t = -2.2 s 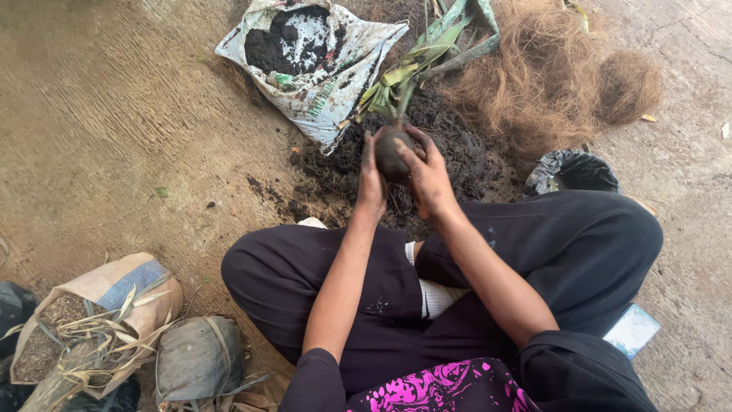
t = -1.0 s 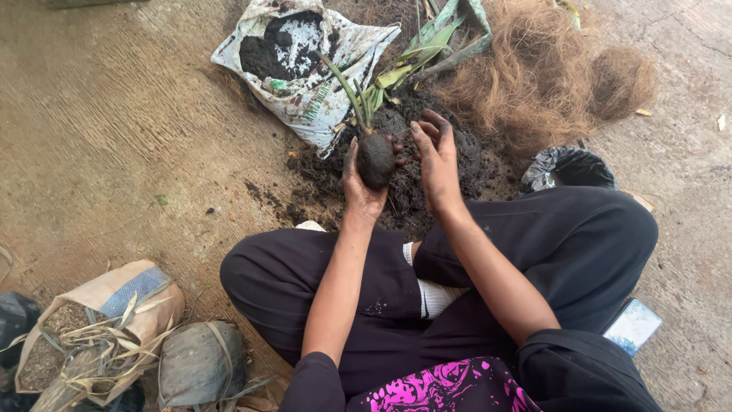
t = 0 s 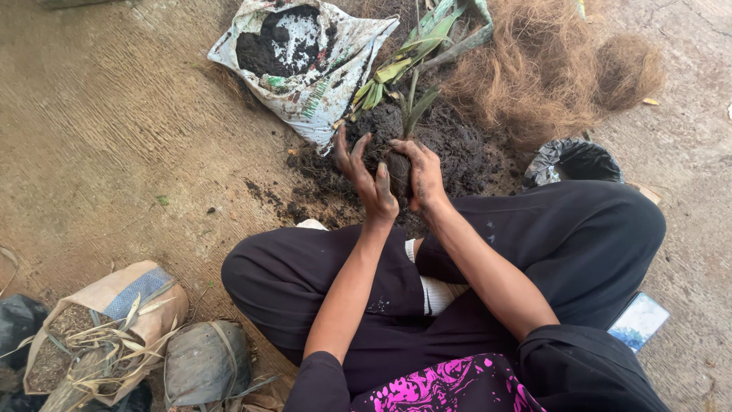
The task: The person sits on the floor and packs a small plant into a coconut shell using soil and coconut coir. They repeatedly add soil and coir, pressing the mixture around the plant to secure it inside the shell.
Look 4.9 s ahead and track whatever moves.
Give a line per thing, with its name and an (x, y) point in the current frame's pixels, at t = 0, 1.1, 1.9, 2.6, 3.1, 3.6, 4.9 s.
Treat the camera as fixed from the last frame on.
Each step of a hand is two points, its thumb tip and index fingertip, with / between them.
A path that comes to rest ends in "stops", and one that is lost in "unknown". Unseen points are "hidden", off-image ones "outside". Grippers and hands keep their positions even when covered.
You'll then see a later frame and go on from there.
small green plant with dark soil ball: (398, 167) (406, 169) (389, 165) (402, 169) (399, 164) (376, 154) (374, 165)
left hand: (380, 166)/(370, 138) (402, 168)/(406, 151) (371, 152)/(395, 136) (418, 175)/(405, 141) (399, 168)/(398, 142) (356, 140)/(378, 133) (361, 148)/(380, 142)
right hand: (402, 142)/(391, 140) (416, 131)/(394, 146) (373, 164)/(367, 154) (407, 138)/(390, 133) (398, 144)/(384, 146) (401, 143)/(407, 112) (375, 167)/(378, 134)

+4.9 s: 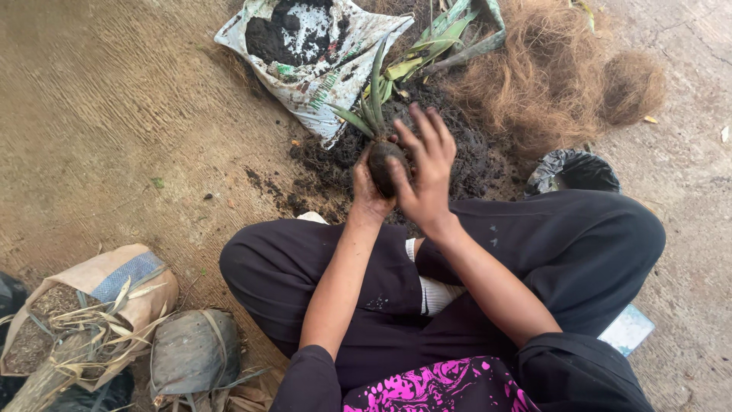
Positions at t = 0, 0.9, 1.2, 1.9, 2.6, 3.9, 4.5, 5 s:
small green plant with dark soil ball: (385, 159) (392, 162) (393, 166) (401, 166) (396, 170) (401, 176) (406, 167) (394, 161)
left hand: (371, 141)/(391, 137) (379, 137)/(391, 136) (380, 145)/(398, 145) (382, 162)/(384, 142) (363, 154)/(370, 131) (384, 159)/(383, 132) (376, 147)/(393, 123) (379, 144)/(401, 140)
right hand: (389, 161)/(395, 128) (417, 151)/(413, 118) (389, 165)/(388, 141) (427, 128)/(393, 128) (397, 140)/(385, 143) (400, 152)/(390, 152) (419, 133)/(402, 141) (391, 156)/(403, 123)

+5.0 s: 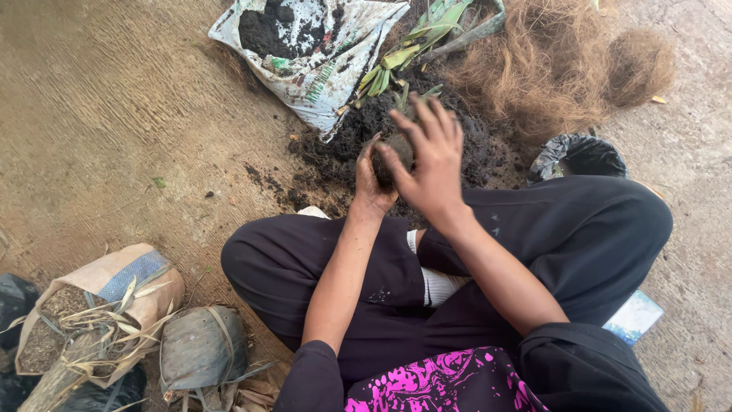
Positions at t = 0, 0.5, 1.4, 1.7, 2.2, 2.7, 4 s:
left hand: (374, 138)/(398, 133) (371, 142)/(392, 135) (366, 142)/(384, 141) (365, 141)/(381, 124) (354, 127)/(388, 127) (377, 135)/(403, 134) (380, 149)/(378, 123)
right hand: (385, 151)/(395, 117) (384, 155)/(390, 123) (382, 151)/(391, 122) (421, 124)/(402, 118) (413, 132)/(407, 113) (386, 174)/(389, 146) (400, 136)/(390, 148)

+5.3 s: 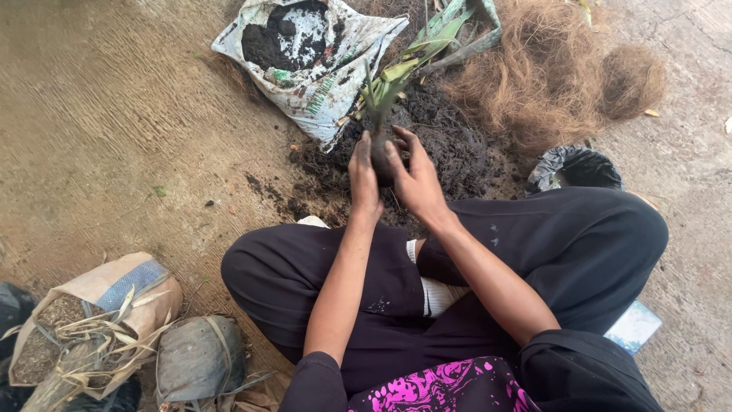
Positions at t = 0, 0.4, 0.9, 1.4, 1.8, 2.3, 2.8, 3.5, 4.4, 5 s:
small green plant with dark soil ball: (383, 153) (390, 163) (384, 157) (401, 162) (399, 165) (369, 160) (361, 163) stops
left hand: (363, 140)/(378, 135) (371, 149)/(393, 138) (366, 141)/(387, 132) (376, 145)/(380, 133) (369, 148)/(399, 138) (351, 139)/(364, 141) (343, 142)/(352, 144) (346, 146)/(353, 147) stops
right hand: (389, 146)/(399, 123) (399, 145)/(403, 125) (396, 149)/(407, 117) (419, 131)/(399, 128) (426, 130)/(415, 124) (451, 106)/(447, 101) (417, 158)/(435, 125) (416, 161)/(429, 127) (426, 162)/(425, 143) (420, 154)/(424, 139)

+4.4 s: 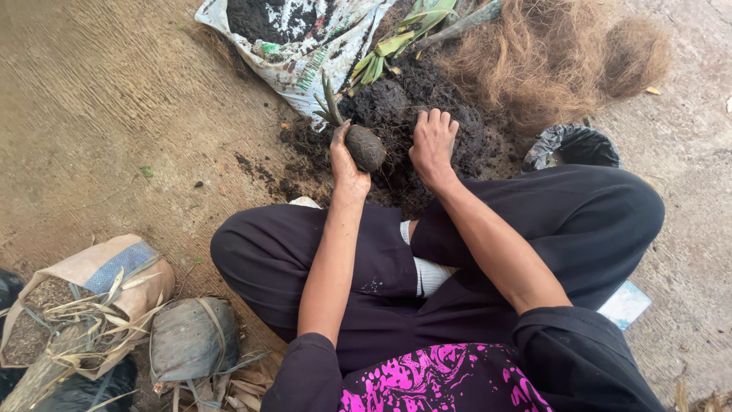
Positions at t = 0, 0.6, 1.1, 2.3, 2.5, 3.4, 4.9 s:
left hand: (344, 125)/(354, 126) (344, 124)/(351, 124) (342, 125)/(348, 124) (343, 124)/(350, 124) (344, 124)/(351, 123) (346, 122)/(357, 122) (342, 119)/(374, 118)
right hand: (425, 140)/(425, 121) (419, 132)/(424, 116) (419, 104)/(422, 95) (447, 96)/(445, 94) (454, 89)/(454, 79) (477, 77)/(460, 115) (461, 90)/(451, 118)

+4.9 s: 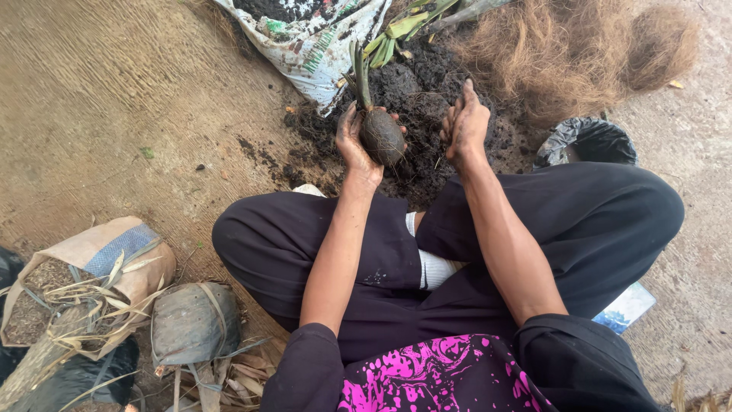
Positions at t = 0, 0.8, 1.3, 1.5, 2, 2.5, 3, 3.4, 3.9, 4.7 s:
small green plant with dark soil ball: (380, 132) (387, 128) (393, 128) (396, 130) (403, 129) (394, 123) (402, 130) (396, 144) (410, 139) (399, 129)
left hand: (348, 108)/(382, 107) (363, 110)/(374, 100) (378, 107)/(387, 105) (394, 109)/(394, 111) (404, 113)/(400, 102) (336, 117)/(385, 101) (394, 117)/(403, 97) (404, 124)/(406, 125) (390, 121)/(376, 86) (403, 105)/(403, 107)
right hand: (474, 80)/(462, 110) (429, 98)/(422, 96) (412, 109)/(407, 97) (406, 114)/(408, 102) (417, 106)/(404, 100) (390, 127)/(394, 106) (423, 103)/(412, 107) (409, 131)/(405, 103) (428, 104)/(398, 112) (412, 122)/(420, 106)

